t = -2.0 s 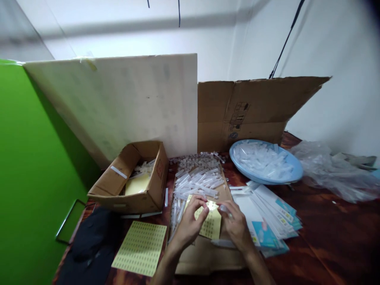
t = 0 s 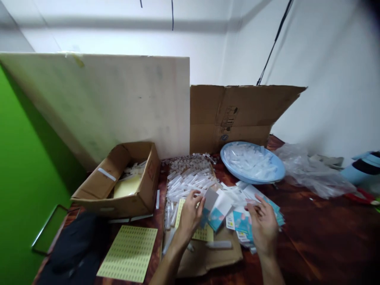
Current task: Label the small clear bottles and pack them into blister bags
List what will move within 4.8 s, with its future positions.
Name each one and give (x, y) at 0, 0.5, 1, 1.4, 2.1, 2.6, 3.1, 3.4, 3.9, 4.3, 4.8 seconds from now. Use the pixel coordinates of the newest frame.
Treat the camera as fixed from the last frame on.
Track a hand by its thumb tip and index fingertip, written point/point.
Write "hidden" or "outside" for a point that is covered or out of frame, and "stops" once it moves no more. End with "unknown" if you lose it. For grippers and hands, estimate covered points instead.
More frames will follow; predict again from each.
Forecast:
small clear bottle: (220, 245) (220, 245) (215, 244) (213, 218) hidden hidden hidden hidden hidden hidden hidden
white and teal blister bag: (207, 206) (189, 234) (182, 236) (185, 246) (179, 238) (200, 265) (200, 253) (200, 253) (213, 246) (202, 234) (192, 222)
white adhesive backing strip: hidden (202, 197) hidden hidden hidden hidden hidden hidden (130, 180) hidden hidden
left hand: (203, 199)/(207, 204) (186, 215)/(186, 225) (178, 218)/(180, 226) (181, 228)/(183, 237) (176, 226)/(181, 228) (188, 227)/(196, 218) (190, 224)/(196, 221) (189, 221)/(194, 223) (117, 186)/(115, 193) (178, 229)/(180, 216) (180, 211)/(186, 209)
right hand: (250, 205)/(256, 197) (208, 206)/(207, 203) (223, 245)/(216, 240) (224, 222)/(220, 219) (205, 215)/(199, 214) (193, 221)/(187, 226) (195, 225)/(190, 233) (195, 224)/(190, 233) (208, 216)/(201, 216) (208, 203)/(202, 201) (206, 211)/(203, 206)

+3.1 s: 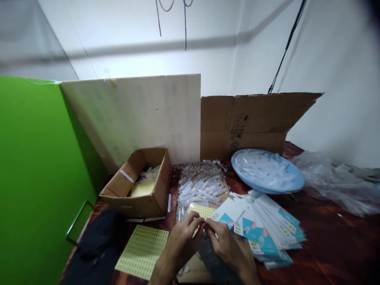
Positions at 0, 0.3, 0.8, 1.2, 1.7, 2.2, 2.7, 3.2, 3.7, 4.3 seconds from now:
white and teal blister bag: (211, 253) (211, 253) (223, 249) (213, 236) (203, 222) (203, 216) (201, 204) (200, 205) (202, 207) (205, 212)
left hand: (201, 225)/(207, 223) (200, 221)/(205, 224) (138, 184)/(135, 190) (190, 227)/(192, 215) (192, 210)/(197, 210) (193, 215)/(195, 215) (193, 220)/(193, 223) (192, 222)/(191, 228) stops
right hand: (206, 226)/(201, 234) (205, 225)/(201, 234) (218, 218)/(212, 218) (218, 206)/(213, 204) (216, 212)/(213, 208) (215, 214)/(213, 212) (217, 220)/(217, 223) (215, 222)/(218, 229) (216, 216)/(215, 222) (216, 217)/(211, 218)

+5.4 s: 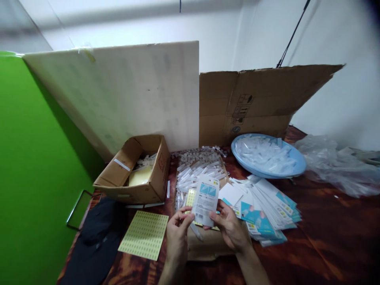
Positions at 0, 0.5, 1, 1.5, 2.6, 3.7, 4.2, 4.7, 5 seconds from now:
yellow sticker sheet: (191, 201) (191, 201) (191, 201) (191, 201) (191, 201) (175, 202) (189, 204) (194, 203) (194, 202)
white and teal blister bag: (205, 201) (204, 201) (199, 205) (202, 204) hidden hidden hidden hidden hidden
small clear bottle: hidden hidden hidden hidden hidden (219, 183) (211, 206) (212, 207) (213, 207)
left hand: (191, 214)/(189, 220) (191, 214)/(188, 218) (198, 218)/(193, 218) (196, 214)/(197, 222) (188, 207)/(191, 205) (171, 203)/(171, 202) (188, 204)/(184, 195) (197, 208)/(201, 209) (199, 207)/(202, 208)
right hand: (211, 213)/(208, 200) (220, 207)/(214, 202) (204, 218)/(206, 206) (205, 215)/(204, 201) (246, 204)/(238, 205) (216, 185)/(217, 182) (201, 206)/(201, 209) (202, 207)/(206, 214) (203, 206)/(208, 213)

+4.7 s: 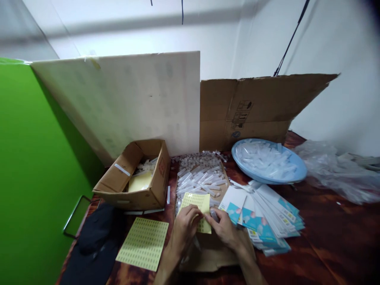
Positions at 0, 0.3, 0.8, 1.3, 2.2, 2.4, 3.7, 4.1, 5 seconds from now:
white and teal blister bag: (234, 205) (234, 205) (234, 205) (234, 205) (234, 205) (234, 205) (209, 230) (205, 230) (186, 232)
small clear bottle: (214, 215) (215, 215) (215, 215) (220, 205) (213, 218) (216, 217) (234, 197) hidden hidden
small clear bottle: (214, 228) (214, 228) (214, 228) (214, 228) (214, 228) (214, 228) (214, 228) (214, 228) (220, 217)
white adhesive backing strip: hidden hidden hidden hidden hidden hidden (223, 195) (222, 198) (197, 192)
left hand: (199, 216)/(203, 217) (201, 214)/(204, 216) (200, 212)/(203, 215) (198, 211)/(201, 214) (207, 216)/(209, 215) (204, 208)/(207, 204) (206, 216)/(202, 216) (201, 208)/(199, 217) (191, 224)/(189, 221)
right hand: (204, 214)/(208, 222) (205, 213)/(210, 221) (205, 213)/(209, 221) (216, 207)/(214, 199) (211, 217)/(204, 215) (213, 217)/(210, 218) (235, 195)/(234, 188) (229, 201)/(228, 196) (223, 218)/(217, 215)

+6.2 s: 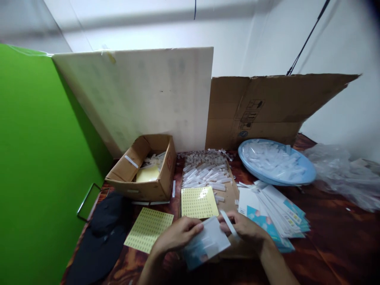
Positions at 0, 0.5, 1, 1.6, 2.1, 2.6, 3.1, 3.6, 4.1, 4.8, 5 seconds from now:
white and teal blister bag: (205, 242) (202, 253) (199, 208) (217, 246) (218, 243) (225, 234) (200, 207) (205, 232) (205, 237) (207, 242) (208, 243)
white adhesive backing strip: (229, 223) (233, 239) hidden hidden (189, 191) hidden hidden hidden hidden hidden hidden
left hand: (206, 225)/(201, 240) (208, 233)/(202, 246) (199, 206)/(204, 201) (211, 208)/(215, 205) (184, 183)/(186, 184) (137, 184)/(135, 179) (203, 210)/(201, 197) (201, 210)/(199, 199) (202, 207)/(199, 196) (202, 203)/(202, 206) (203, 204)/(203, 207)
right hand: (220, 232)/(222, 235) (221, 244)/(222, 245) (226, 203)/(221, 201) (214, 209)/(206, 208) (218, 206)/(211, 208) (228, 199)/(222, 200) (222, 200)/(214, 196) (219, 206)/(212, 199) (217, 205)/(210, 199) (217, 206)/(210, 206) (217, 206)/(211, 206)

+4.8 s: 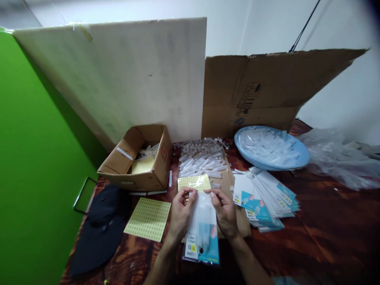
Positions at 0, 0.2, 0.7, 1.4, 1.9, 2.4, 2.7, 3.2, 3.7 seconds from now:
white and teal blister bag: (201, 227) (202, 228) (202, 192) (200, 184) (201, 187) (204, 190) (204, 189) (206, 191) (205, 196)
left hand: (197, 192)/(197, 194) (198, 193)/(198, 196) (194, 190)/(192, 187) (193, 204)/(191, 208) (192, 207)/(187, 212) (192, 206)/(187, 211) (193, 207)/(188, 212) (198, 212)/(193, 197) (198, 210)/(194, 218)
right hand: (211, 194)/(205, 194) (212, 193)/(205, 194) (213, 193)/(211, 191) (215, 200)/(215, 203) (215, 201)/(217, 207) (221, 191)/(220, 200) (210, 201)/(206, 196) (214, 201)/(208, 201) (214, 204)/(210, 209)

